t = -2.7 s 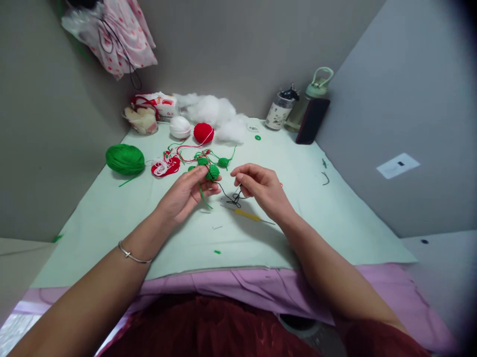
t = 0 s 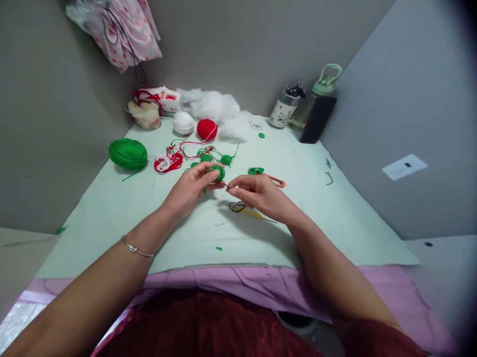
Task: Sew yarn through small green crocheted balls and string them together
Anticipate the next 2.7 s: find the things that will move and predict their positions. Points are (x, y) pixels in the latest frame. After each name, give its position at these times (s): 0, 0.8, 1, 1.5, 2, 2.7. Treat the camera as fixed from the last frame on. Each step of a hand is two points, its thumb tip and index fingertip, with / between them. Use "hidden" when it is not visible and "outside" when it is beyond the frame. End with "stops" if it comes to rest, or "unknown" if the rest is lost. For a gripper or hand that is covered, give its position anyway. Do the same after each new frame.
small green crocheted ball: (218, 174) (219, 177) (215, 172) (220, 174) (227, 179) (220, 171)
black yarn with needle: (237, 206) (247, 205) (254, 183) (238, 205) stops
left hand: (222, 171)/(224, 169) (223, 171)/(225, 169) (214, 164)/(221, 163) (225, 175)/(224, 167) (231, 185)/(231, 173) (222, 170)/(223, 162)
right hand: (229, 190)/(228, 196) (243, 178)/(236, 182) (265, 165)/(258, 161) (239, 175)/(241, 177) (237, 182)/(236, 186) (233, 177)/(233, 181)

